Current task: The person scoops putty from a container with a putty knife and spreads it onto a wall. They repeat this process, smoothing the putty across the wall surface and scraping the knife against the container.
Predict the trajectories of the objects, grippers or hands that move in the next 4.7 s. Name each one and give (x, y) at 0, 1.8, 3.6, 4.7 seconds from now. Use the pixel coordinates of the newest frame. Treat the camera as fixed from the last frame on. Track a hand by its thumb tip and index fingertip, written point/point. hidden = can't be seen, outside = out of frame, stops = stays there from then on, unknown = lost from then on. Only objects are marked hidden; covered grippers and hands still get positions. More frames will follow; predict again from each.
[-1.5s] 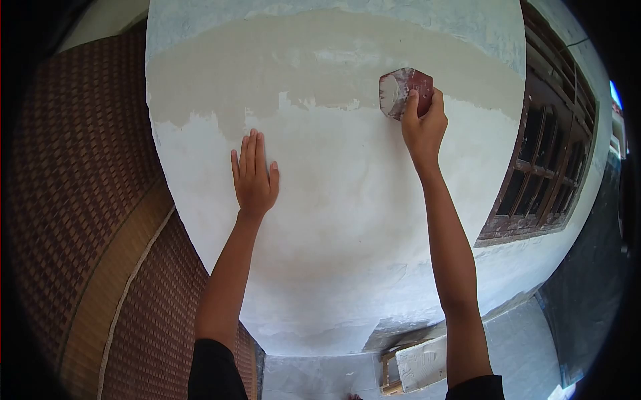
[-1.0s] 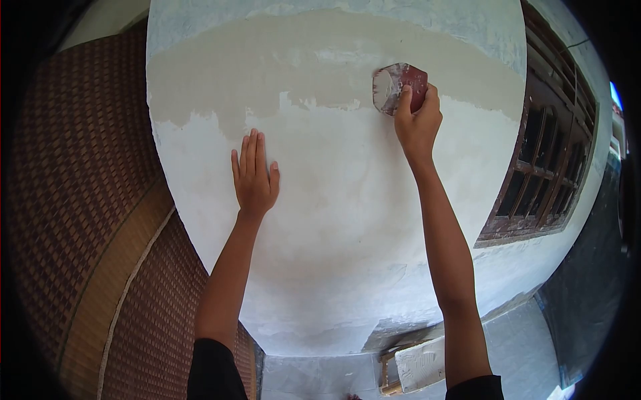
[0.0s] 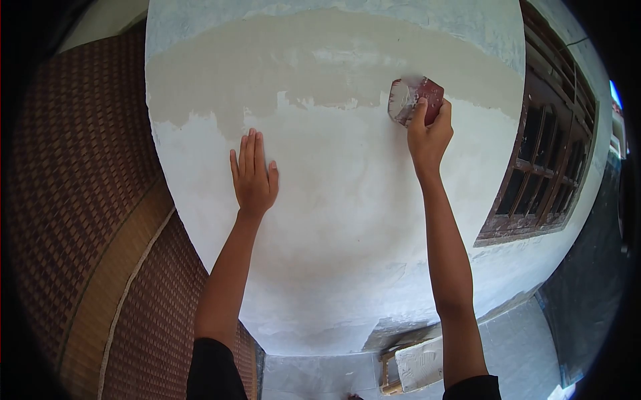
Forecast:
dark red putty knife: (415, 100) (398, 98) (392, 86) (419, 92)
right hand: (419, 99)/(422, 100) (408, 98)/(414, 96) (401, 86)/(408, 83) (420, 89)/(425, 89)

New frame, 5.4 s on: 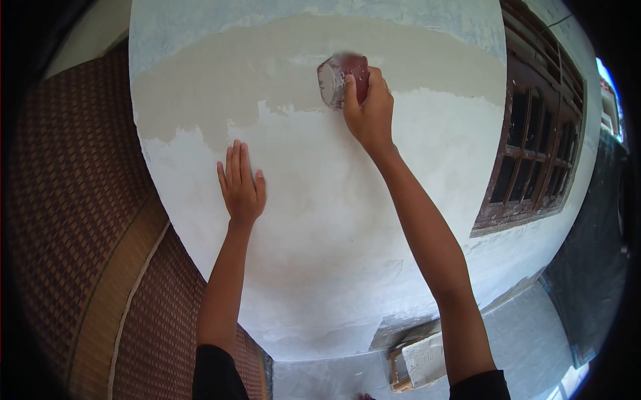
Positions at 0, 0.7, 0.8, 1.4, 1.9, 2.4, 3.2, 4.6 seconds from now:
dark red putty knife: (343, 80) (389, 69) (367, 65) (407, 87) (391, 92) (417, 117) (451, 250) (455, 350)
right hand: (353, 80)/(360, 76) (391, 67)/(396, 68) (377, 65)/(384, 64) (408, 84)/(412, 84) (395, 91)/(399, 89) (426, 118)/(425, 117) (460, 250)/(456, 245) (457, 349)/(455, 345)

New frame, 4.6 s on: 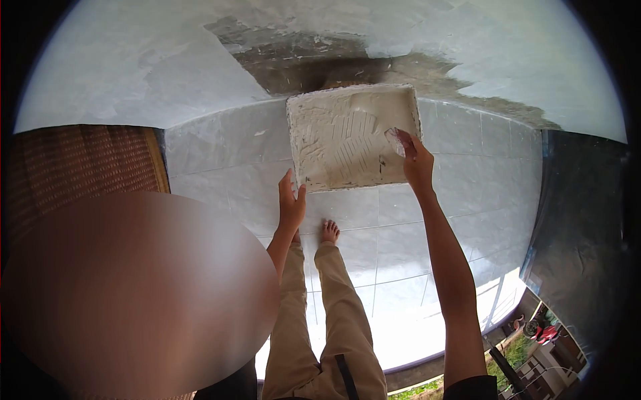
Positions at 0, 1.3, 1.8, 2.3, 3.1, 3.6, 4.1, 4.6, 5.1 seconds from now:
dark red putty knife: (399, 142) (368, 165) (369, 168) (364, 168) (370, 165) (379, 165) (380, 152) (405, 98) hidden
left hand: (302, 186)/(292, 169) (305, 184)/(294, 165) (305, 185)/(293, 165) (306, 184)/(294, 164) (307, 184)/(294, 165) (308, 186)/(294, 165) (302, 184)/(292, 168) (151, 130)/(154, 91) unknown
right hand: (405, 143)/(403, 132) (379, 167)/(371, 161) (378, 166)/(373, 160) (369, 165)/(362, 160) (370, 161)/(366, 156) (374, 157)/(372, 152) (387, 146)/(378, 143) (438, 104)/(407, 68) unknown

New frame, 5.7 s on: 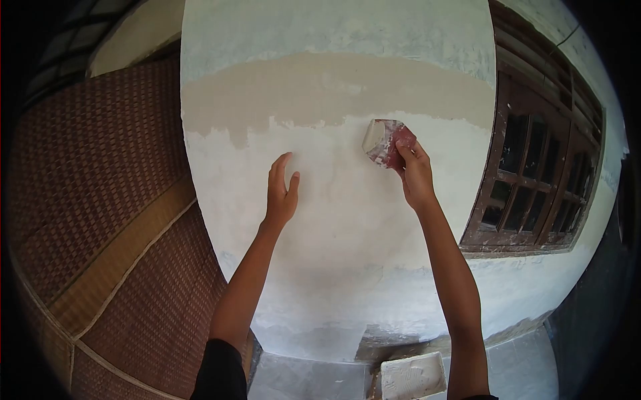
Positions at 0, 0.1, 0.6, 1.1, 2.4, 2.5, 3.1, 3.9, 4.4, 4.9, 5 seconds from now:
dark red putty knife: (389, 143) (384, 129) (349, 119) (353, 128) (365, 126) (367, 126) (361, 119) (399, 124) (362, 118) (404, 122) (376, 119)
right hand: (401, 142)/(395, 134) (394, 128)/(388, 120) (364, 134)/(354, 116) (349, 142)/(341, 128) (368, 125)/(370, 123) (370, 123)/(375, 122) (366, 116)/(373, 114) (403, 120)/(406, 123) (367, 115)/(374, 113) (407, 120)/(409, 123) (382, 116)/(387, 117)

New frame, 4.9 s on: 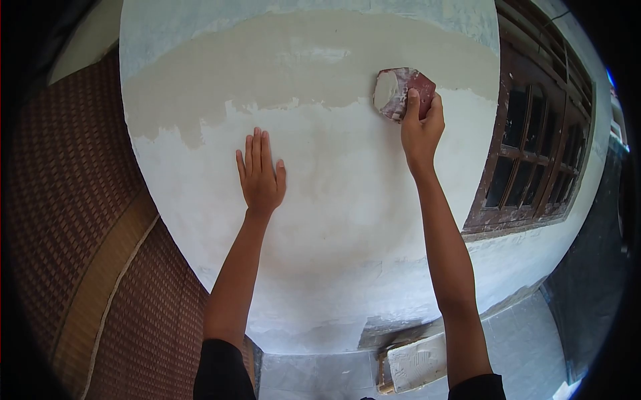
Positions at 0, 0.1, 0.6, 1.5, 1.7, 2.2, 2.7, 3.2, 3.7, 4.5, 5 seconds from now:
dark red putty knife: (404, 94) (369, 90) (402, 91) (412, 99) (403, 93) (425, 103) (467, 200) (480, 304) (466, 351) (428, 374) (427, 375)
right hand: (408, 90)/(409, 94) (378, 86)/(382, 88) (408, 89)/(413, 92) (420, 96)/(420, 103) (408, 90)/(408, 97) (434, 101)/(434, 106) (478, 199)/(473, 191) (486, 303)/(482, 300) (470, 347)/(467, 346) (431, 371)/(428, 370) (430, 372)/(425, 372)

